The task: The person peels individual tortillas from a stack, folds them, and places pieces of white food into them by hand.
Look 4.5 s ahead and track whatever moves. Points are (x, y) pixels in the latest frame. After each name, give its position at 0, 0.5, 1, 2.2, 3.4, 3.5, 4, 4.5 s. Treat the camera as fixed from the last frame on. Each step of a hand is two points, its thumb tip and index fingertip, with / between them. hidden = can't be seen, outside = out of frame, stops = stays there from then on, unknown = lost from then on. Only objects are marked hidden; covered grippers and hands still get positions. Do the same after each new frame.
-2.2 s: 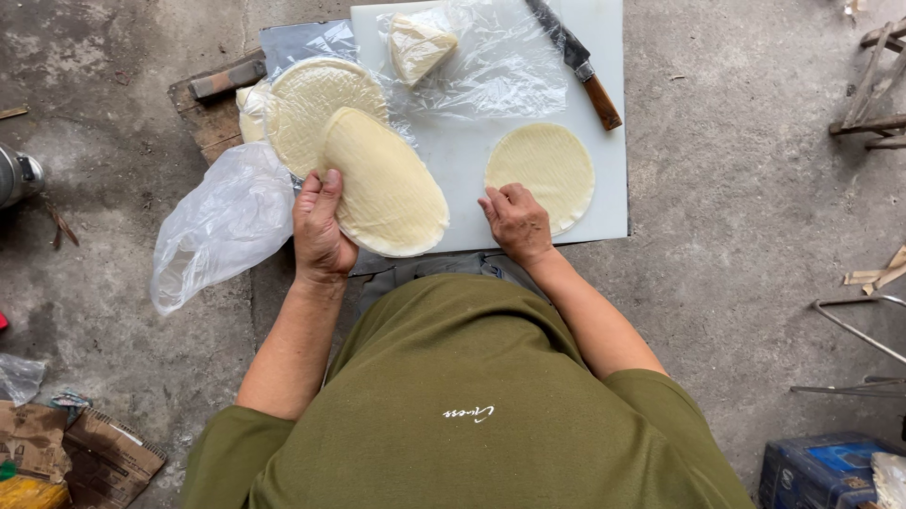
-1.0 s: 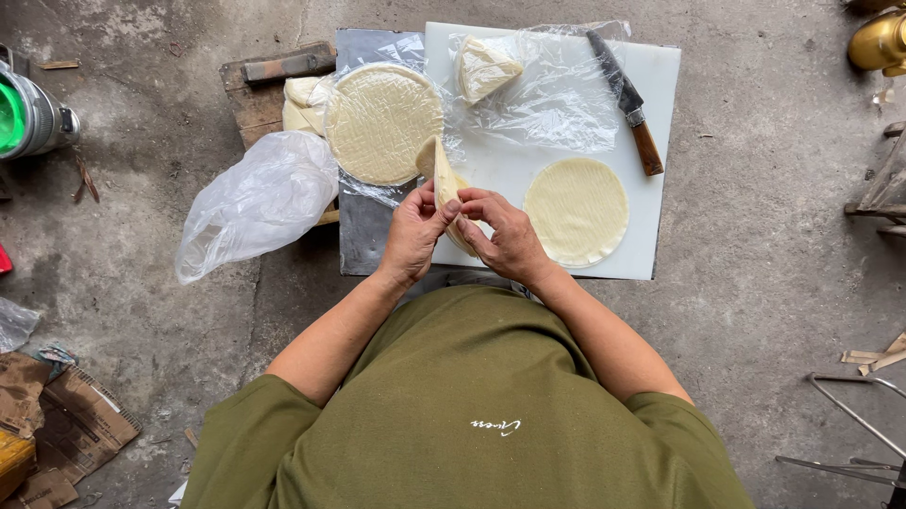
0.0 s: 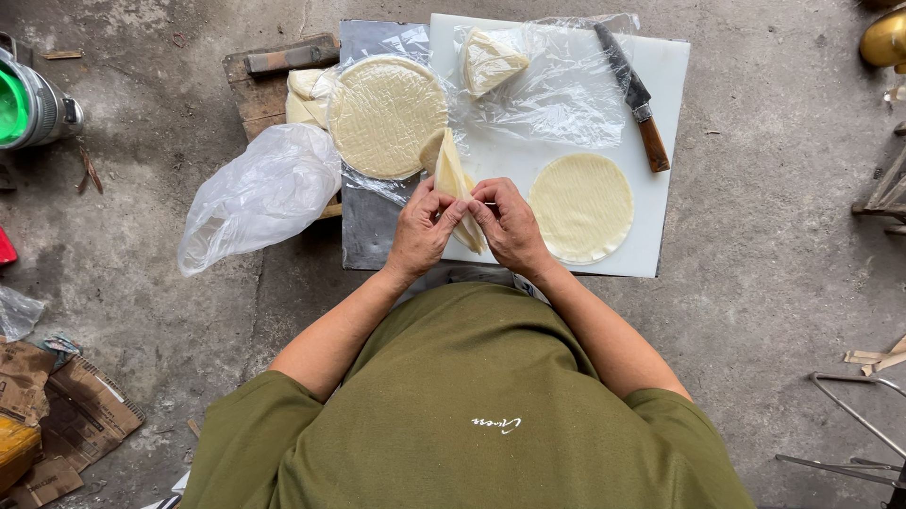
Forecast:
stack of round tortillas: (453, 184) (464, 181) (455, 192) (466, 208) (447, 207) (445, 207) (432, 204) (434, 200)
thin round tortilla: hidden hidden hidden hidden (535, 186) (535, 187) (535, 191) (578, 215)
left hand: (465, 207)/(459, 208) (470, 209)/(461, 212) (456, 183)/(447, 186) (448, 181)/(461, 176) (400, 179)/(413, 169) (397, 178)/(410, 168) (387, 179)/(399, 174) (393, 177)/(399, 181)
right hand: (474, 206)/(477, 202) (478, 181)/(484, 177) (470, 186)/(474, 184) (459, 183)/(475, 171) (583, 157)/(578, 164) (583, 158)/(578, 166) (586, 159)/(585, 169) (650, 172)/(646, 181)

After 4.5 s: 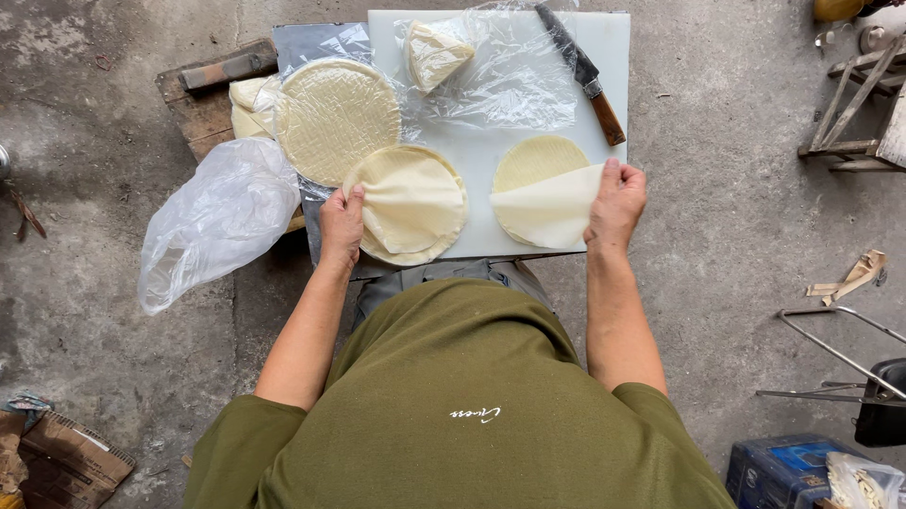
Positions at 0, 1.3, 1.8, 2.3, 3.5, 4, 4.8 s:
stack of round tortillas: (405, 205) (408, 190) (415, 183) (409, 178) (397, 203) (393, 206) (382, 194)
thin round tortilla: (549, 208) (551, 173) (549, 174) (549, 174) (549, 174) (549, 174) hidden
thin round tortilla: (406, 201) (412, 186) (415, 179) (407, 174) (462, 148) (622, 119) (545, 173)
left hand: (360, 186)/(366, 188) (377, 214)/(354, 211) (379, 216)/(352, 195) (386, 221)/(353, 184) (367, 223)/(363, 188) (359, 227)/(353, 198) (447, 212)/(454, 198)
right hand: (614, 158)/(611, 167) (580, 200)/(598, 190) (457, 223)/(461, 198) (402, 226)/(400, 203) (507, 118)/(499, 126) (593, 150)/(590, 139) (522, 214)/(520, 195)

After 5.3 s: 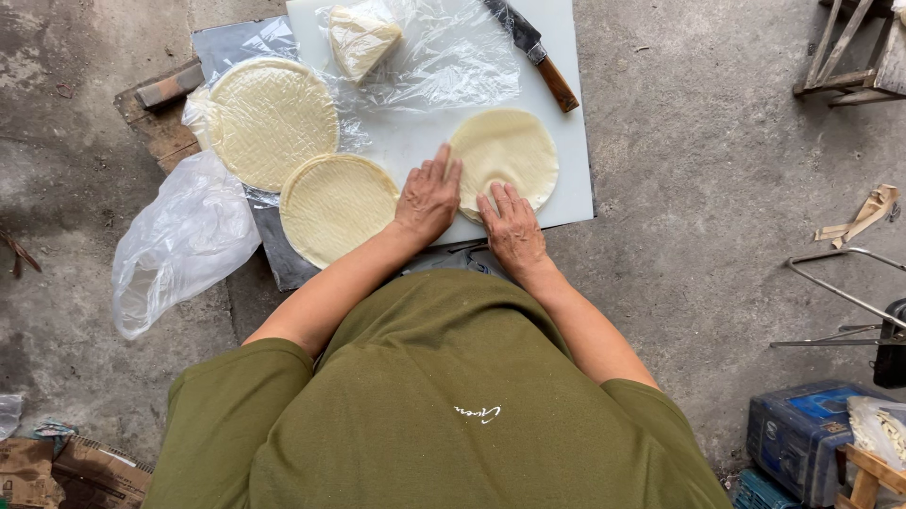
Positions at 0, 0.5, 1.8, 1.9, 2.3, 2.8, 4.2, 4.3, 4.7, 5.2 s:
stack of round tortillas: (340, 209) (340, 209) (355, 215) (354, 210) (333, 205) (336, 202) (353, 211) (349, 211) (319, 214) (337, 210)
thin round tortilla: (503, 161) (501, 161) (405, 210) stops
thin round tortilla: hidden hidden hidden hidden hidden hidden (370, 202) (367, 201) (354, 194) (355, 195)
left hand: (451, 188)/(455, 160) (448, 176)/(447, 148) (317, 195)/(319, 194) (317, 200)/(322, 200) (330, 210)/(342, 209) (343, 211)/(351, 213) (356, 219)/(366, 219) (350, 221)/(358, 220) (322, 200)/(328, 185) (354, 211)/(353, 193)
right hand: (493, 216)/(482, 195) (477, 226)/(479, 203) (407, 185)/(394, 163) (401, 174)/(388, 155) (349, 222)/(352, 205) (358, 229)/(366, 220) (360, 195)/(364, 189) (358, 195)/(363, 191) (368, 187)/(369, 183) (348, 194)/(351, 180)

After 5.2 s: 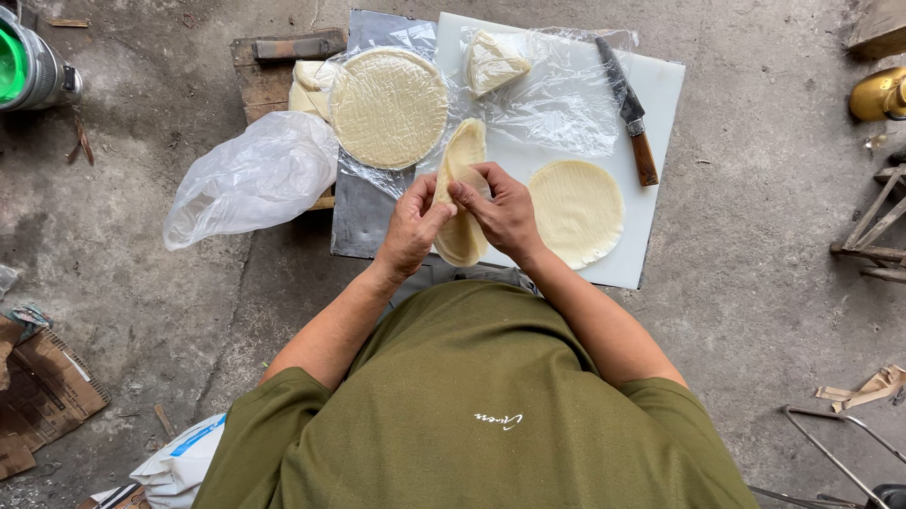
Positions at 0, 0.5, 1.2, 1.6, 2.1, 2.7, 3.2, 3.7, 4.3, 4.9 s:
stack of round tortillas: (459, 195) (449, 196) (440, 189) (444, 197) (443, 198) (481, 195) (475, 202) (480, 203) stops
thin round tortilla: (469, 188) (525, 183) (582, 217) (641, 197) (575, 205) (579, 212) stops
left hand: (452, 203)/(454, 188) (406, 186)/(421, 164) (391, 183)/(411, 169) (402, 191)/(411, 181) (403, 193)/(409, 183) (443, 196)/(448, 201) (441, 193)/(445, 199) (452, 197)/(452, 205) (453, 200)/(458, 208) (460, 204)/(462, 215)
right hand: (458, 186)/(460, 175) (562, 159)/(558, 160) (650, 199)/(643, 202) (588, 192)/(595, 196) (526, 213)/(535, 205) (467, 208)/(469, 193) (460, 221)/(459, 210) (461, 222)/(462, 212) (468, 210)/(467, 204) (467, 214)/(468, 212)

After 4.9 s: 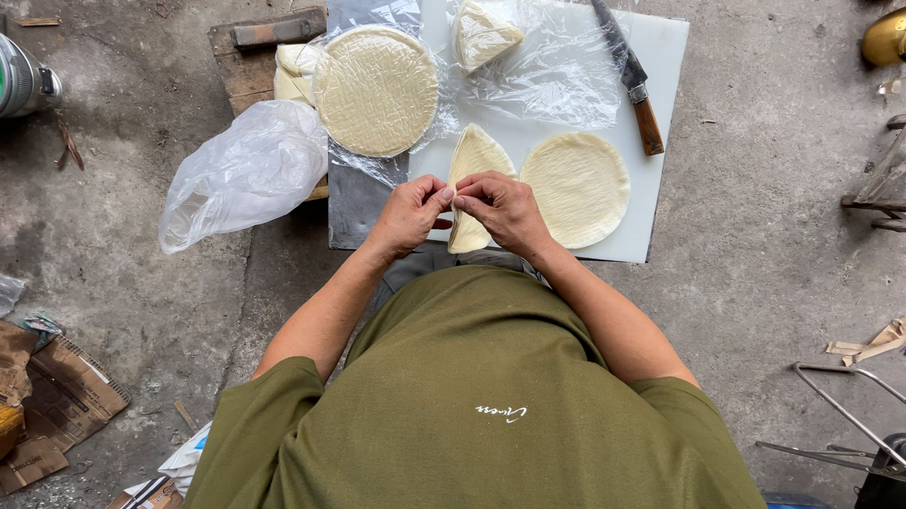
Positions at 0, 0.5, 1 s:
right hand: (458, 200)/(459, 197) (466, 190)/(470, 188) (469, 182)/(474, 182)

